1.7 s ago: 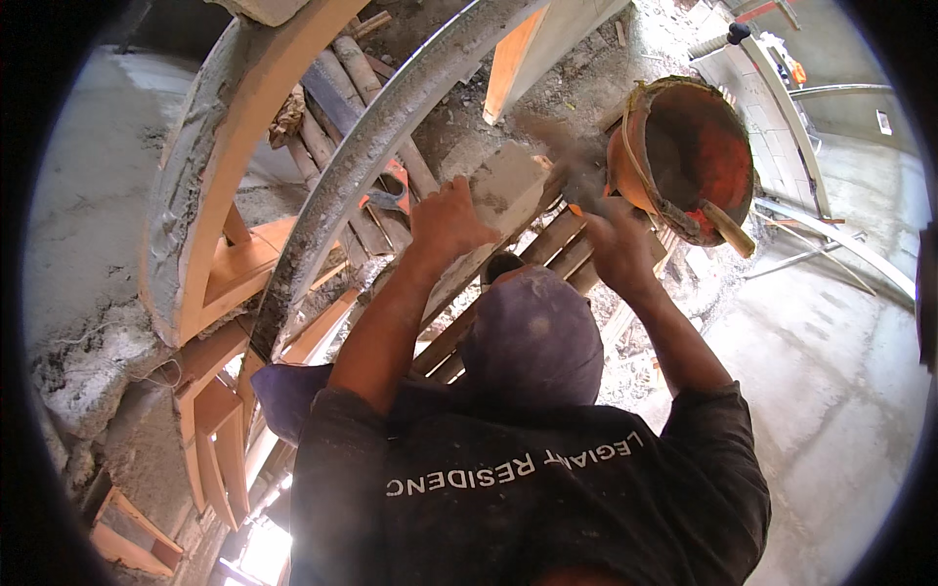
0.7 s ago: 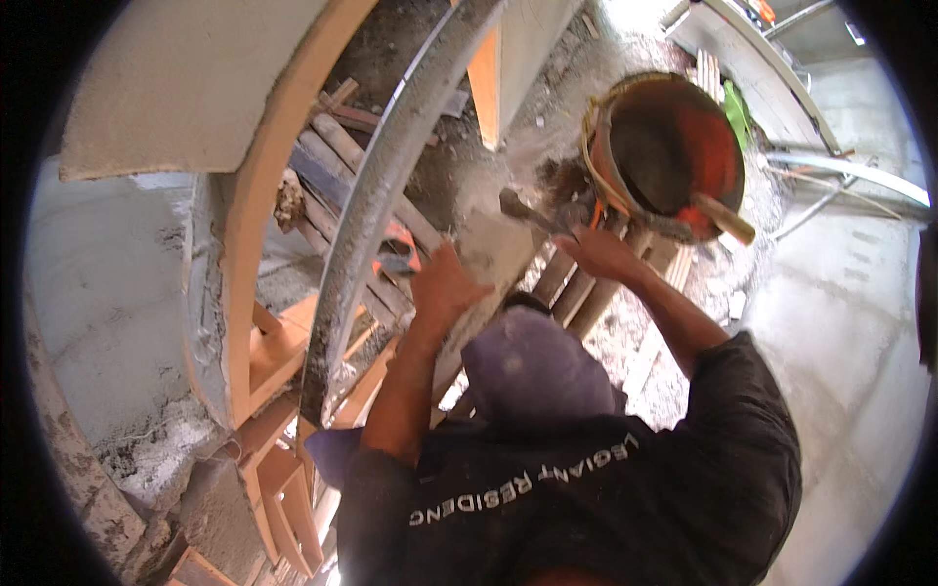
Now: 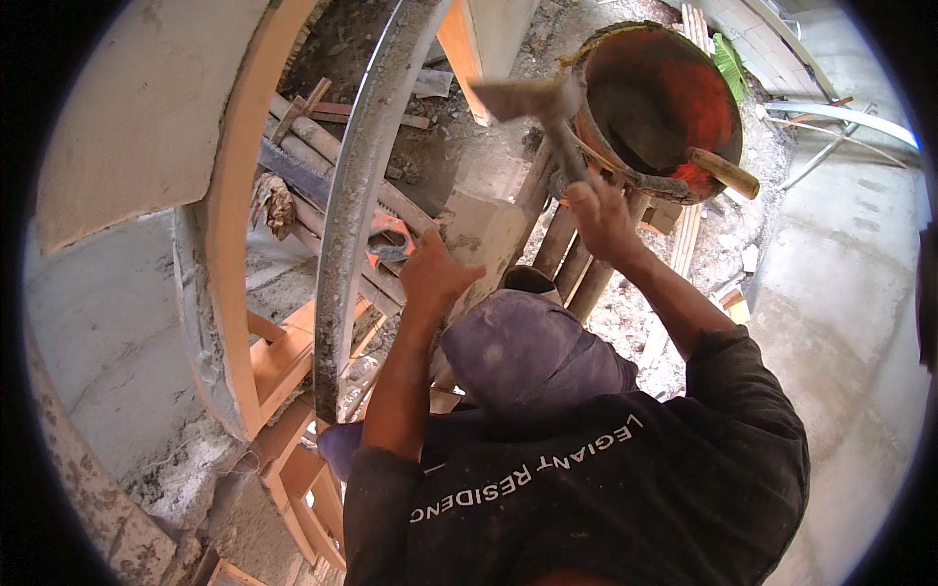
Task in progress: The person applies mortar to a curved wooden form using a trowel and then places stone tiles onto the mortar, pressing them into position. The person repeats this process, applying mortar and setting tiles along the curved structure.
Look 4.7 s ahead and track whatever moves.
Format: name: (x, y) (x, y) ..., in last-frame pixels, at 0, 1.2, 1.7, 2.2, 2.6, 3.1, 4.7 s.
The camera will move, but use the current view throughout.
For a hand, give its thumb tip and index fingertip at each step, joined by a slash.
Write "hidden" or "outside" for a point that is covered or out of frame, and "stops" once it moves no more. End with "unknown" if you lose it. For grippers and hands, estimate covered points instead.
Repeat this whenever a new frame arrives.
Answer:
grey concrete block: (476, 256) (349, 252) (214, 476) (177, 421) (184, 404) (176, 341) (177, 347)
left hand: (478, 270)/(433, 237) (377, 438)/(241, 395) (297, 475)/(253, 457) (268, 422)/(241, 439) (260, 425)/(241, 433) (252, 430)/(237, 440) (217, 424)/(209, 440)
right hand: (563, 195)/(565, 197) (528, 194)/(496, 110) (247, 520)/(138, 491) (204, 467)/(138, 463) (200, 453)/(143, 456) (235, 243)/(223, 158) (221, 213)/(232, 146)

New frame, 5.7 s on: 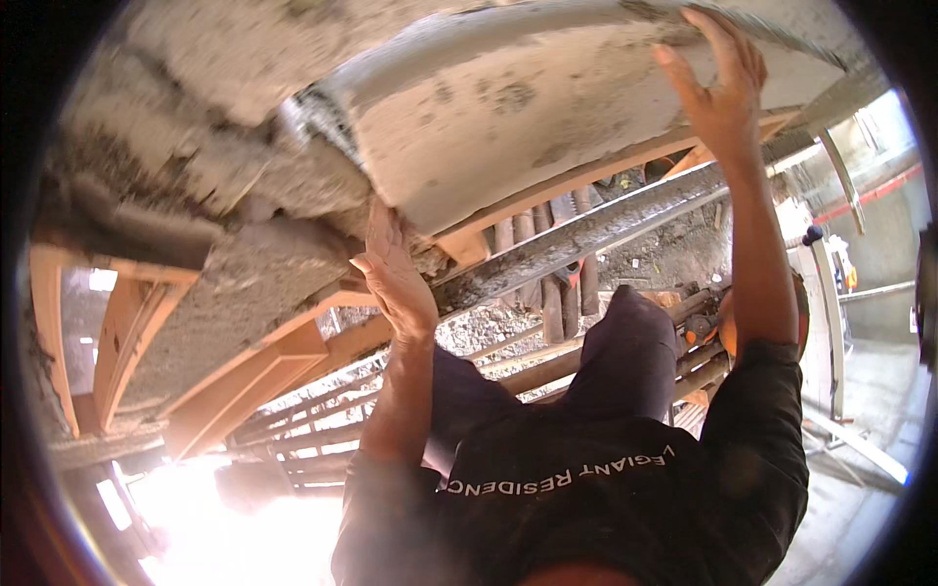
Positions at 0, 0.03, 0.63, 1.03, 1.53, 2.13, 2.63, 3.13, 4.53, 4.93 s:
grey concrete block: (528, 117) (521, 117) (517, 107) (520, 95) (531, 108) (545, 98) (557, 89) (556, 97) (544, 93) (545, 95)
left hand: (365, 254)/(373, 202) (349, 266)/(376, 202) (439, 237)/(405, 212) (431, 226)/(415, 211) (435, 242)/(399, 216) (400, 161)/(325, 141) (365, 119)/(298, 91) (352, 66)/(311, 73) (399, 71)/(356, 68) (379, 80)/(334, 72)
right hand: (658, 48)/(690, 8) (656, 52)/(683, 12) (665, 48)/(691, 7) (660, 51)/(687, 8) (644, 53)/(681, 12) (586, 61)/(631, 10) (730, 96)/(747, 81) (693, 20)/outside (664, 49)/(692, 16) (664, 103)/(690, 63)

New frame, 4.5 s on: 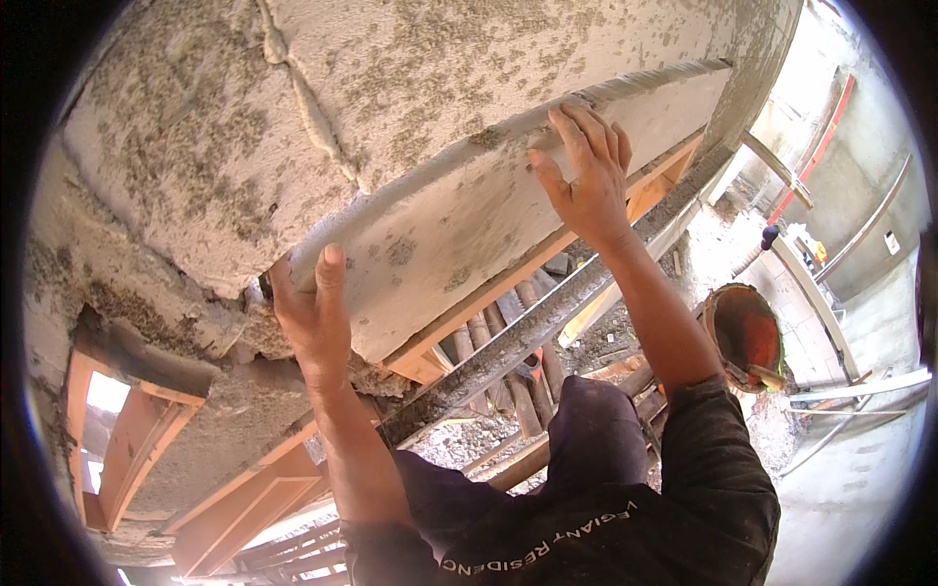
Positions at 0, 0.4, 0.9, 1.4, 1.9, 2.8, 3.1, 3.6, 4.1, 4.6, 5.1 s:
metal hatchet: hidden hidden hidden hidden (628, 246) (498, 203) (523, 178) (627, 212) (644, 220) (643, 365) hidden
left hand: (327, 243)/(302, 235) (316, 249)/(286, 239) (325, 262)/(301, 238) (334, 261)/(293, 233) (366, 255)/(309, 234) (371, 253)/(313, 236) (370, 253)/(314, 235) (364, 257)/(308, 237) (346, 264)/(307, 237) (304, 278)/(274, 249) (358, 300)/(287, 276)
right hand: (538, 155)/(553, 114) (552, 203)/(565, 157) (641, 394)/(659, 382) (637, 446)/(647, 443) (641, 280)/(659, 265) (517, 232)/(569, 192) (545, 204)/(594, 171) (630, 232)/(646, 232) (629, 244)/(639, 229) (635, 368)/(646, 357) (641, 406)/(649, 400)

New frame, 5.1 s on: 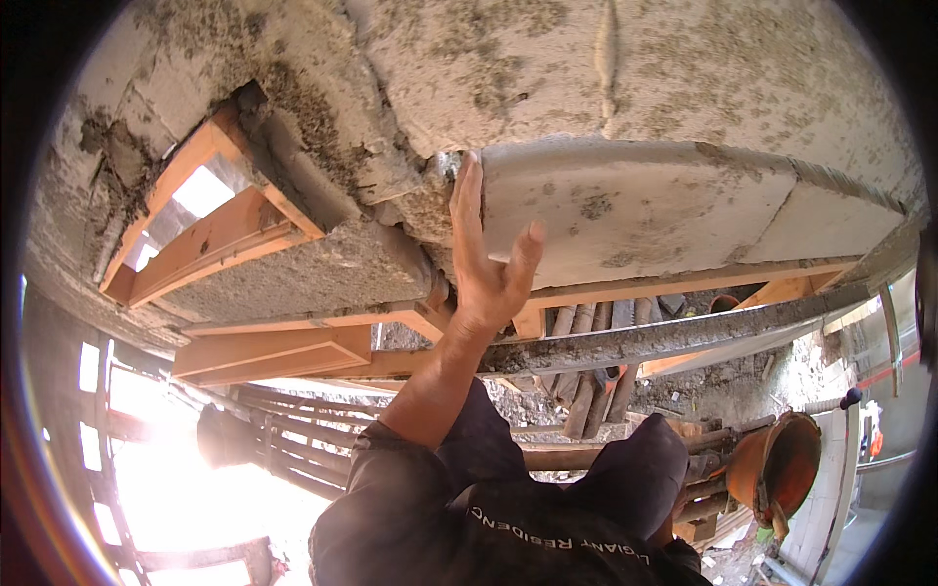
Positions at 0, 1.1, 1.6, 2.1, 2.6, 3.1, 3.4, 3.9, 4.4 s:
metal hatchet: hidden hidden hidden hidden hidden (671, 475) (659, 501) (655, 485) (656, 486)
left hand: (537, 222)/(479, 165) (548, 351)/(540, 319) (552, 352)/(542, 319) (549, 350)/(540, 322) (500, 307)/(502, 296) (588, 304)/(590, 291) (634, 365)/(635, 355) (630, 377)/(629, 365) (622, 369)/(618, 357)
right hand: (670, 471)/(678, 470) (673, 479)/(678, 478) (665, 480)/(669, 480) (660, 488)/(668, 489) (659, 478)/(670, 477) (663, 480)/(670, 481) (653, 507)/(662, 504) (650, 495)/(661, 488) (654, 505)/(664, 501)

